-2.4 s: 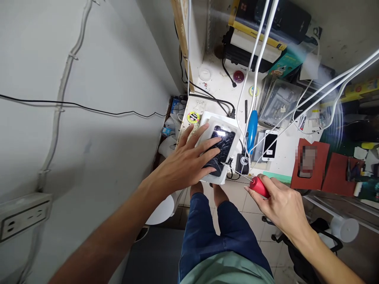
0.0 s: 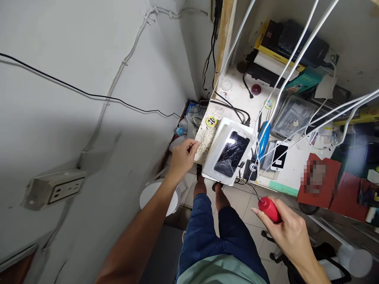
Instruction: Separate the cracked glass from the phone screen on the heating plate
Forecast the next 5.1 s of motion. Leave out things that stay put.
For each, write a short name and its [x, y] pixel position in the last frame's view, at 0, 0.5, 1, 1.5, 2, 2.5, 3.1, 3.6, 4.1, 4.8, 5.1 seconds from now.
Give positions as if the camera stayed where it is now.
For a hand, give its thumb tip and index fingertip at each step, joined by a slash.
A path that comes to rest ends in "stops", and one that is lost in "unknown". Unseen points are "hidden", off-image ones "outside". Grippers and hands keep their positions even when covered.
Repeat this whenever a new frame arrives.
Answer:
red rotary glue remover tool with metal rod: [268, 209] [264, 191] [263, 190] [263, 191] [263, 190] [261, 188] [266, 190] [268, 187] [266, 189] [266, 190] [264, 192]
left hand: [199, 143]/[199, 147] [216, 158]/[224, 151] [227, 167]/[234, 155] stops
right hand: [258, 211]/[264, 205] [254, 192]/[263, 188] [253, 191]/[261, 187] [253, 191]/[261, 187] [253, 190]/[260, 186] [251, 188]/[259, 185] [256, 191]/[264, 186] [257, 188]/[265, 184] [257, 190]/[264, 184] [256, 191]/[263, 185] [255, 193]/[262, 186]

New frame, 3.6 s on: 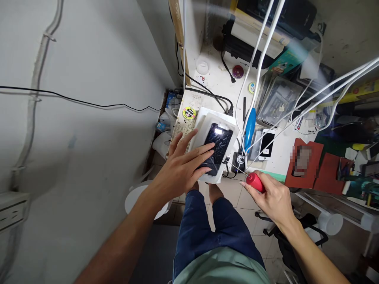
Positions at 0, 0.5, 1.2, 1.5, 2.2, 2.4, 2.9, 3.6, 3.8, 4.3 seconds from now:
red rotary glue remover tool with metal rod: [255, 181] [254, 183] [253, 185] [252, 186] [253, 186] [253, 187] [254, 188] [250, 187] [251, 189] [248, 179]

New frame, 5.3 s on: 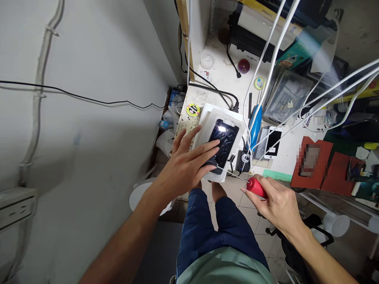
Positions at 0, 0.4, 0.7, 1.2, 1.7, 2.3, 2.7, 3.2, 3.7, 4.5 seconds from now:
red rotary glue remover tool with metal rod: [256, 187] [257, 182] [253, 179] [253, 181] [258, 189] [283, 220] [285, 280] [268, 246] [259, 228] [256, 196]
left hand: [212, 164]/[220, 150] [212, 164]/[221, 150] [212, 164]/[220, 149] [213, 165]/[221, 149] [212, 165]/[221, 150] [235, 193]/[252, 183] [223, 275]/outside [170, 151]/[180, 163] [180, 135]/[189, 128] [207, 168]/[219, 157]
right hand: [246, 189]/[254, 178] [246, 183]/[256, 176] [243, 181]/[253, 174] [242, 183]/[251, 174] [248, 192]/[255, 180] [269, 224]/[276, 213] outside/[277, 257] [259, 248]/[264, 233] [248, 230]/[252, 219] [245, 196]/[253, 189]

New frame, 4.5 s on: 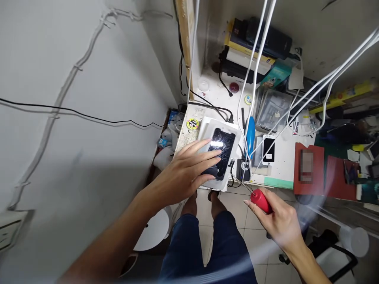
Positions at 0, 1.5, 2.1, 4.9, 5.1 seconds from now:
red rotary glue remover tool with metal rod: [260, 201] [255, 199] [254, 195] [261, 221] [262, 213]
left hand: [209, 173]/[220, 160] [211, 171]/[224, 160] [210, 172]/[224, 160] [187, 141]/[192, 141] [189, 142]/[190, 137]
right hand: [249, 203]/[256, 194] [245, 201]/[252, 190] [244, 196]/[251, 186] [251, 225]/[255, 211] [251, 216]/[256, 204]

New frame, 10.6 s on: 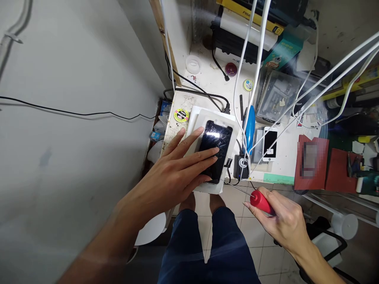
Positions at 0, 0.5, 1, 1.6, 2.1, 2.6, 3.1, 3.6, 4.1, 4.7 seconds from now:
red rotary glue remover tool with metal rod: [260, 201] [259, 198] [259, 201] [265, 205] [265, 224] [254, 250] [281, 214] [286, 202] [286, 205] [285, 209]
left hand: [208, 175]/[218, 160] [208, 174]/[219, 160] [208, 174]/[219, 160] [207, 176]/[217, 165] [217, 212]/[225, 217] [180, 248]/[196, 248] [168, 135]/[163, 147] [184, 136]/[184, 128] unknown
right hand: [251, 204]/[256, 192] [249, 199]/[256, 187] [248, 203]/[255, 191] [255, 208]/[259, 197] [254, 228]/[258, 211] [242, 253]/[245, 232] [284, 204]/[270, 198] [289, 222]/[283, 194] [278, 207]/[276, 187] [280, 204]/[277, 192]

